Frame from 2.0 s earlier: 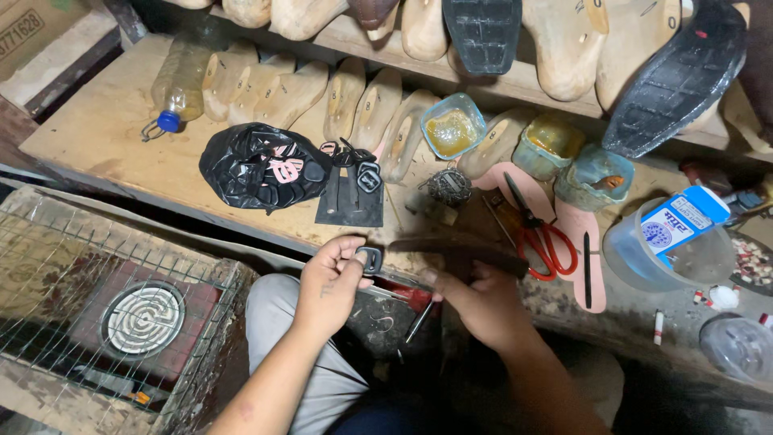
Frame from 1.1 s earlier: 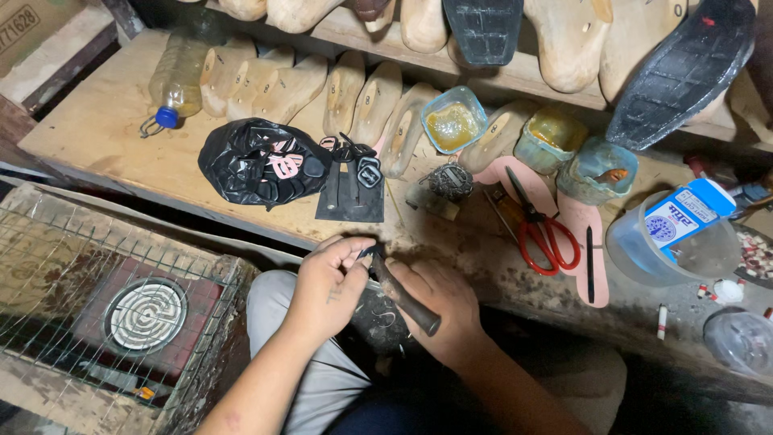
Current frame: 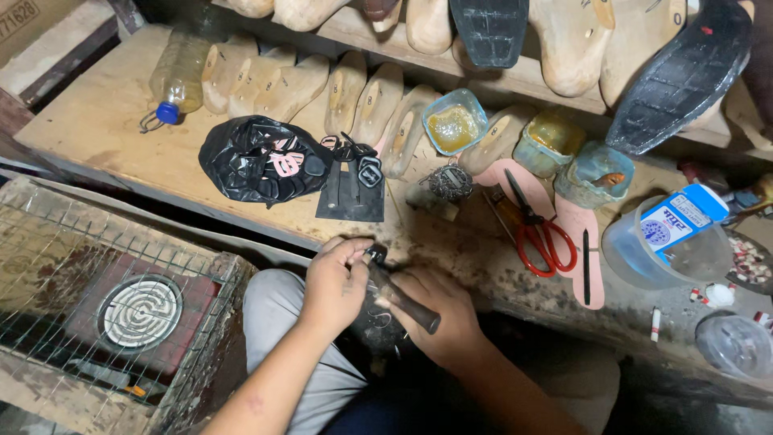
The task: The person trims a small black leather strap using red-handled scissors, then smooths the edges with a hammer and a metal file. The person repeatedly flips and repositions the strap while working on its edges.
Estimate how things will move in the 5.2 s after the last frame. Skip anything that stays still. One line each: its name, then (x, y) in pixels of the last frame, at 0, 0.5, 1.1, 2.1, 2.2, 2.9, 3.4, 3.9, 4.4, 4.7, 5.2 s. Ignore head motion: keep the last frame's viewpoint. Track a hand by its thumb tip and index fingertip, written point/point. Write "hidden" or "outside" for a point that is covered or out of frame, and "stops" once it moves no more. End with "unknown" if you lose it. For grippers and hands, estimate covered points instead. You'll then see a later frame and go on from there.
hammer with dark wooden handle: (401, 298) (434, 252) (417, 245) (443, 245) (452, 266) (430, 292) (413, 304) (422, 248) (410, 241) stops
small black leather buckle piece with pink backing: (373, 254) (375, 244) (374, 245) (375, 243) (383, 249) (379, 260) (374, 254) (379, 240) stops
left hand: (360, 259)/(370, 242) (365, 262)/(371, 252) (369, 263)/(361, 248) (366, 248)/(373, 235) (375, 249)/(378, 233) (376, 263)/(381, 248) (367, 257)/(369, 252) (366, 252)/(369, 244) (364, 248)/(366, 239) (363, 251)/(367, 238) (368, 253)/(372, 239)
right hand: (385, 303)/(390, 283) (431, 264)/(436, 241) (411, 268)/(407, 242) (438, 272)/(458, 245) (430, 290)/(432, 261) (414, 299)/(411, 272) (403, 302)/(402, 282) (421, 276)/(431, 240) (403, 263)/(391, 235) stops

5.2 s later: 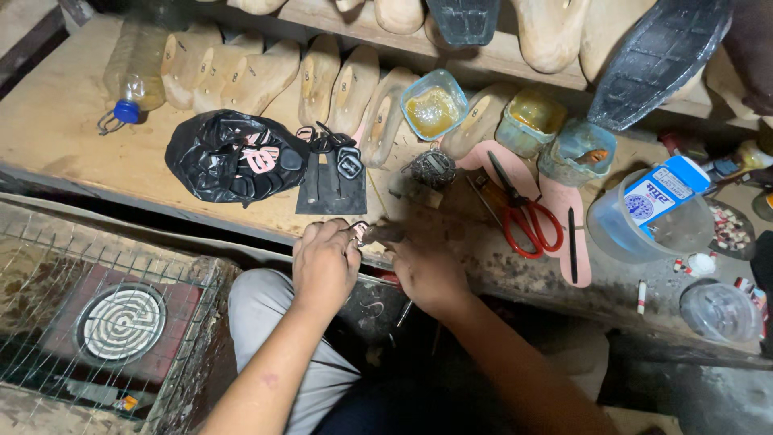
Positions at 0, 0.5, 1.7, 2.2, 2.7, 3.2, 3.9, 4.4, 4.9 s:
hammer with dark wooden handle: (399, 232) (413, 228) (411, 217) (413, 219) (439, 239) stops
red-handled scissors: (516, 201) (516, 201) (516, 201) (516, 201) (516, 201) (515, 201) (416, 266) (380, 290) (368, 280)
small black leather buckle piece with pink backing: (359, 233) (361, 235) hidden hidden (292, 158) stops
small black leather buckle piece with pink backing: hidden hidden hidden hidden (277, 190) (316, 230) (325, 227) (318, 221) (328, 229)
left hand: (354, 247)/(357, 233) (362, 254)/(355, 241) (267, 177)/(246, 155) (299, 172)/(294, 149) (285, 187)/(289, 186) (320, 239)/(314, 214) (325, 224)/(317, 215) (315, 230)/(310, 209) (328, 232)/(330, 222)
right hand: (395, 256)/(380, 229) (415, 248)/(393, 222) (415, 256)/(401, 222) (412, 252)/(404, 222) (495, 219)/(498, 204) (510, 223)/(517, 216) (418, 314)/(408, 288) (397, 314)/(378, 313) (379, 288)/(374, 307)

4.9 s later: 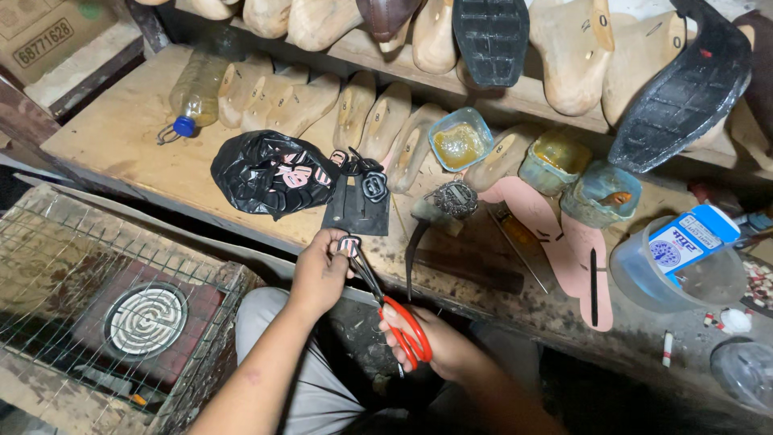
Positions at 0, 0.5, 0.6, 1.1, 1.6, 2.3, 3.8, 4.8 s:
left hand: (347, 249)/(350, 240) (348, 250)/(347, 236) (347, 252)/(346, 239) (348, 252)/(344, 239) (349, 251)/(348, 240) (348, 253)/(346, 240) (340, 257)/(333, 236) (339, 239)/(342, 237)
right hand: (391, 309)/(385, 329) (373, 307)/(368, 318) (371, 306)/(368, 317) (371, 317)/(372, 330) (379, 324)/(371, 333) (370, 321)/(370, 334) (398, 319)/(377, 338) (370, 305)/(377, 323)

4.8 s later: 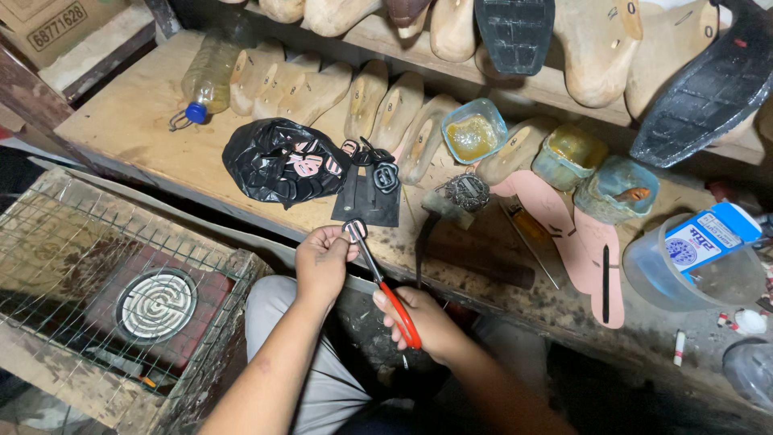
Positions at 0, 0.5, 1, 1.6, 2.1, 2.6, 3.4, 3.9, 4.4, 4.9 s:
red-handled scissors: (380, 282) (374, 278) (375, 282) (360, 265) (358, 264) (350, 260) (355, 267) stops
small black leather buckle piece with pink backing: (354, 231) (353, 227) (350, 226) (324, 222) (324, 223) (324, 221) (325, 221) (325, 222) (326, 222) (312, 229)
left hand: (348, 229)/(351, 228) (346, 224)/(349, 224) (341, 223)/(345, 223) (324, 218)/(325, 204) (327, 218)/(329, 206) (328, 218)/(326, 211) (323, 214)/(323, 209) (325, 215)/(323, 208) (326, 216)/(322, 209) (318, 220)/(313, 211)
right hand: (378, 296)/(384, 314) (370, 296)/(376, 307) (364, 301)/(382, 313) (364, 276)/(369, 300) (356, 276)/(369, 299) (343, 270)/(352, 286) (348, 283)/(358, 299) (345, 283)/(361, 303) (347, 286)/(367, 301) (356, 281)/(350, 307)

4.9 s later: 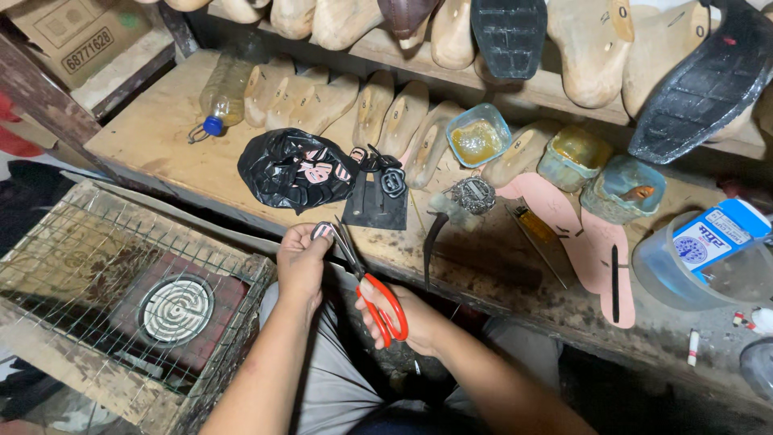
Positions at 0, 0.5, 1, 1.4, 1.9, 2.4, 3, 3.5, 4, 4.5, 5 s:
red-handled scissors: (361, 274) (367, 278) (368, 277) (362, 279) (359, 275) (360, 279) (382, 241) (366, 292) (374, 301) (379, 301) (382, 302)
small black leather buckle piece with pink backing: (322, 233) (335, 228) (336, 230) (334, 230) (336, 231) (338, 233) (347, 257) (318, 250) (325, 247) (331, 247) (333, 246)
left hand: (329, 224)/(323, 216) (326, 228)/(333, 222) (328, 229)/(335, 226) (326, 229)/(332, 227) (327, 229)/(335, 229) (329, 232)/(334, 232) (341, 264)/(337, 242) (309, 251)/(309, 239) (311, 244)/(313, 234) (318, 245)/(321, 235) (319, 244)/(321, 233)
right hand: (366, 283)/(361, 309) (364, 292)/(370, 306) (365, 290)/(369, 309) (359, 292)/(369, 310) (356, 289)/(363, 309) (355, 296)/(365, 311) (365, 281)/(366, 268) (369, 317)/(362, 312) (378, 321)/(372, 322) (380, 322)/(383, 330) (383, 325)/(387, 328)

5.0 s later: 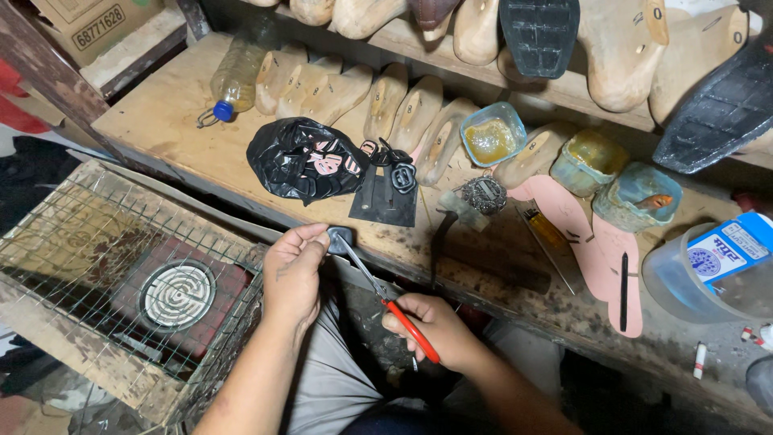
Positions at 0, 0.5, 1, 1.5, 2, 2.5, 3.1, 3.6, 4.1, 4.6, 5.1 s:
red-handled scissors: (385, 298) (386, 301) (387, 302) (387, 307) (392, 306) stops
left hand: (325, 236)/(328, 225) (326, 238)/(330, 228) (327, 241)/(331, 230) (333, 242)/(334, 225) (325, 235)/(335, 235) (327, 235)/(342, 242) (328, 238)/(341, 247) (325, 240)/(329, 240) (328, 241)/(339, 239) (329, 243)/(343, 245) (331, 247)/(344, 249)
right hand: (385, 321)/(389, 324) (385, 325)/(388, 323) (384, 323)/(391, 322) (389, 334)/(384, 327) (392, 328)/(389, 324) (394, 329)/(403, 329) (394, 330)/(402, 331) (395, 333)/(396, 327) (400, 324)/(392, 326) (392, 327)/(399, 329) (395, 330)/(404, 332)

